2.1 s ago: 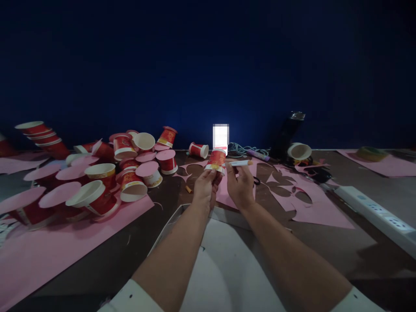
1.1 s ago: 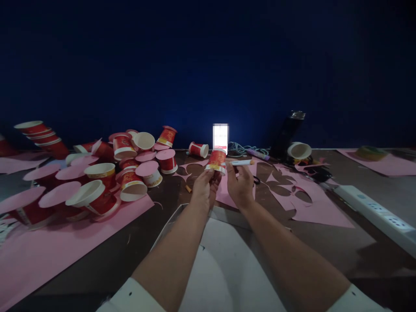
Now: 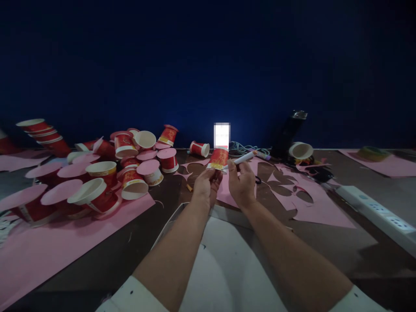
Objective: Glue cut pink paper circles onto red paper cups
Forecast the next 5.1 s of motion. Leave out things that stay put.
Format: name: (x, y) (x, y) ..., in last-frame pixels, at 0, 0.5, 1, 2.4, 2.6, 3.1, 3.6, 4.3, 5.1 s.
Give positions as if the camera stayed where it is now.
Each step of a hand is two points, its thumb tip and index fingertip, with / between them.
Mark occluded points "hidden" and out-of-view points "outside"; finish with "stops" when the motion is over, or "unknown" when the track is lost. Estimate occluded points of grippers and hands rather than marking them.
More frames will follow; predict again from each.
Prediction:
left hand: (214, 168)/(213, 168) (213, 168)/(213, 167) (219, 168)/(219, 169) (222, 172)/(222, 175) (222, 172)/(223, 175) (223, 170)/(222, 174) (225, 170)/(223, 173) (224, 170)/(222, 173) (222, 167)/(218, 170)

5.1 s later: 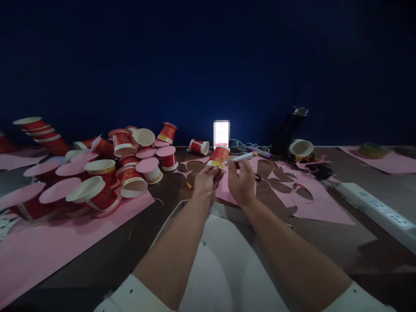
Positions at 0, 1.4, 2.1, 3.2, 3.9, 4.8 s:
left hand: (222, 165)/(217, 168) (218, 165)/(214, 165) (217, 166)/(215, 166) (221, 165)/(219, 167) (225, 166)/(222, 170) (213, 164)/(212, 163)

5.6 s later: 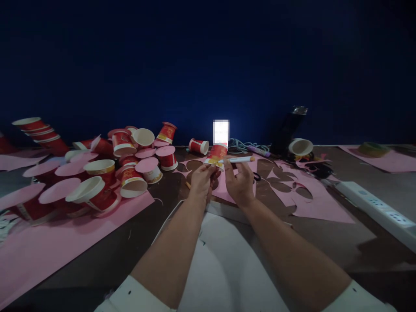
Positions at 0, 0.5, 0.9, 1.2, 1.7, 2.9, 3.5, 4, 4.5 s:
red paper cup: (216, 155) (218, 155) (214, 151) (222, 153) (229, 158) (212, 164) (217, 163) stops
left hand: (217, 163)/(214, 166) (221, 164)/(217, 168) (212, 162)/(211, 162) (214, 164)/(213, 162) (224, 168)/(223, 165) (200, 158)/(214, 158) (207, 158)/(216, 154) (212, 159)/(220, 154) (213, 159)/(220, 154)
right hand: (226, 161)/(223, 160) (225, 162)/(222, 162) (237, 155)/(233, 151) (239, 151)/(238, 152) (240, 152)/(234, 151) (234, 156)/(235, 149) (232, 158)/(227, 153) stops

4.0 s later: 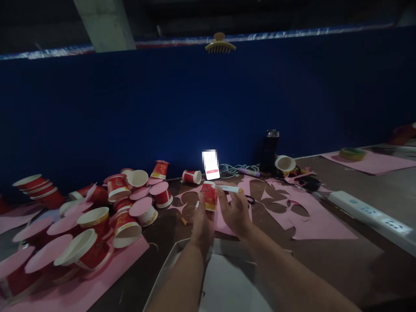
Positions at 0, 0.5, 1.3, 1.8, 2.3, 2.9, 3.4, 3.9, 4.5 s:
left hand: (201, 193)/(208, 186) (202, 193)/(208, 186) (201, 193)/(210, 187) (201, 192)/(209, 187) (198, 192)/(208, 187) (199, 192)/(208, 186) (198, 191)/(206, 185) (195, 191)/(203, 183) (193, 191)/(206, 184)

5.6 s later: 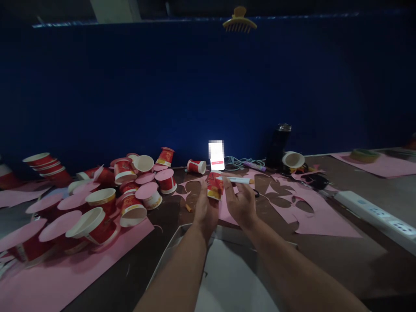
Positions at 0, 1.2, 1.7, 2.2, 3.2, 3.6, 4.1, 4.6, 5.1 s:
left hand: (203, 179)/(214, 175) (200, 178)/(211, 172) (202, 179)/(211, 174) (202, 179)/(211, 174) (203, 178)/(213, 173) (201, 178)/(211, 173) (197, 177)/(209, 172) (201, 178)/(207, 175) (212, 184)/(212, 178)
right hand: (225, 179)/(220, 177) (226, 179)/(222, 177) (230, 177)/(225, 174) (229, 177)/(224, 177) (227, 178)/(222, 176) (228, 177)/(223, 176) (230, 177)/(225, 173) (231, 177)/(227, 169) (228, 179)/(222, 175)

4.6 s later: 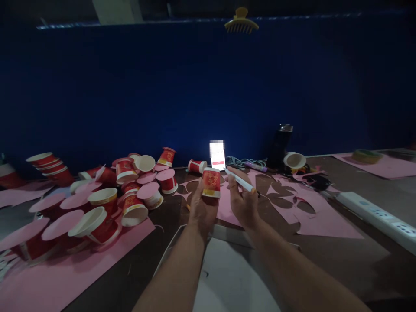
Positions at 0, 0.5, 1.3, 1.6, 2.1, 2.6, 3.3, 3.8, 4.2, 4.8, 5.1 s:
white glue pen with orange end: (240, 181) (241, 181) (241, 180) (240, 179) (240, 179) (244, 179) (242, 179) (241, 177) (247, 177) (232, 182) (231, 178)
left hand: (202, 178)/(208, 175) (214, 184)/(213, 178) (213, 183)/(213, 177) (210, 183)/(213, 176) (204, 180)/(212, 175) (201, 179)/(211, 175) (203, 179)/(212, 175) (202, 179)/(211, 174) (198, 179)/(211, 175) (212, 181)/(219, 175) (215, 184)/(216, 176)
right hand: (232, 178)/(228, 169) (229, 179)/(223, 175) (229, 179)/(224, 175) (228, 179)/(223, 177) (227, 180)/(223, 179) (230, 179)/(225, 176) (229, 179)/(224, 175) (230, 178)/(224, 175) (236, 172)/(232, 169) (217, 184)/(223, 173) (222, 180)/(226, 168)

